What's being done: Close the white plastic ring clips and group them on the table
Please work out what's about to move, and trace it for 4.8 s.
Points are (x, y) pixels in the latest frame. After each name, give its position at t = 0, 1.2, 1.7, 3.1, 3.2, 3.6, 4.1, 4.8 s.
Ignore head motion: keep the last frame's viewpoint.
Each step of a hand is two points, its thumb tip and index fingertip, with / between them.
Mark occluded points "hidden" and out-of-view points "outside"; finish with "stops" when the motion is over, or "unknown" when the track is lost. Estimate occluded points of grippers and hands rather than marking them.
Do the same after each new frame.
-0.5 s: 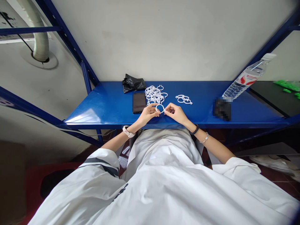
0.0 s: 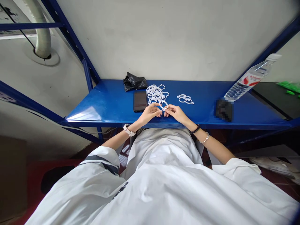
left hand: (163, 111)/(162, 107) (168, 112)/(164, 105) (167, 114)/(164, 105) stops
right hand: (164, 110)/(164, 111) (166, 108)/(169, 109) (166, 109)/(168, 107) (166, 109)/(167, 109) (166, 110)/(168, 108) (166, 110)/(170, 110) (163, 112)/(166, 111) (165, 112)/(164, 113)

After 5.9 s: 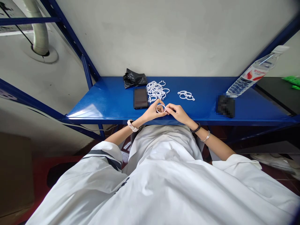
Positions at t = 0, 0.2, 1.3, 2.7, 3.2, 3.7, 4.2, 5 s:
white plastic ring clip: (161, 109) (161, 108) (164, 109) (164, 113) (165, 112) (164, 108) (173, 110) (171, 114)
left hand: (170, 113)/(164, 107) (169, 114)/(166, 106) (164, 108)/(166, 106) (167, 115)/(163, 116) (166, 109)/(164, 115) (167, 110)/(167, 111) (167, 111)/(165, 111) (170, 115)/(169, 112)
right hand: (165, 108)/(166, 113) (165, 108)/(167, 112) (164, 111)/(166, 111) (165, 112)/(167, 111) (165, 112)/(167, 115) (165, 112)/(165, 115) (166, 114)/(168, 115) (165, 115)/(171, 119)

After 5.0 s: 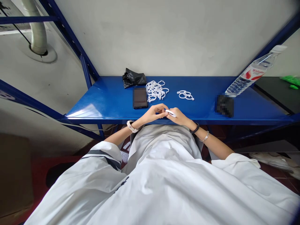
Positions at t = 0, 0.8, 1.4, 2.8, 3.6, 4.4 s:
white plastic ring clip: (171, 113) (167, 105) (167, 106) stops
black smartphone: (225, 106) (225, 106) (225, 106) (226, 107) (225, 99) (225, 99)
left hand: (169, 114)/(168, 112) (166, 107)/(163, 109) (166, 109)/(162, 109) (167, 109)/(161, 110) (167, 110)/(162, 110) (166, 107)/(162, 105)
right hand: (165, 114)/(170, 118) (164, 110)/(167, 118) (163, 111)/(167, 120) (230, 119)/(225, 116) (214, 106)/(212, 102) (163, 110)/(160, 107)

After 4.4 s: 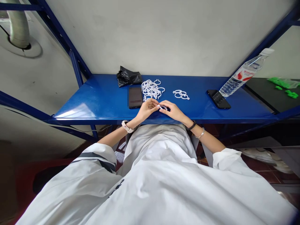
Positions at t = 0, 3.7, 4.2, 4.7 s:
white plastic ring clip: (163, 108) (166, 108) (163, 97) (162, 105)
right hand: (159, 109)/(156, 107) (160, 107)/(160, 108) (158, 98)/(159, 99) (162, 100)/(163, 101)

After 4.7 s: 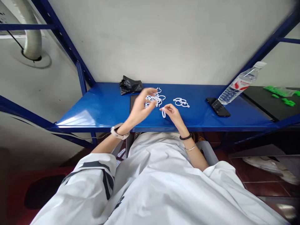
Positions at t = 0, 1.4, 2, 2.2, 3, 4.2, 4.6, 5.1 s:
white plastic ring clip: (164, 113) (158, 109) (164, 108) (168, 109) (164, 110) (164, 114) (164, 115) (165, 118)
left hand: (159, 102)/(159, 94) (161, 113)/(156, 104) (163, 114)/(163, 110) (163, 117)/(167, 114) (162, 118)/(168, 113) (164, 117)/(169, 109) (165, 118)/(168, 112) (166, 118)/(164, 118)
right hand: (163, 108)/(164, 109) (161, 106)/(162, 107) (161, 114)/(161, 115) (164, 115)/(165, 118) (169, 110)/(167, 117) (165, 120)/(162, 117) (164, 118)/(163, 117) (165, 116)/(165, 116)

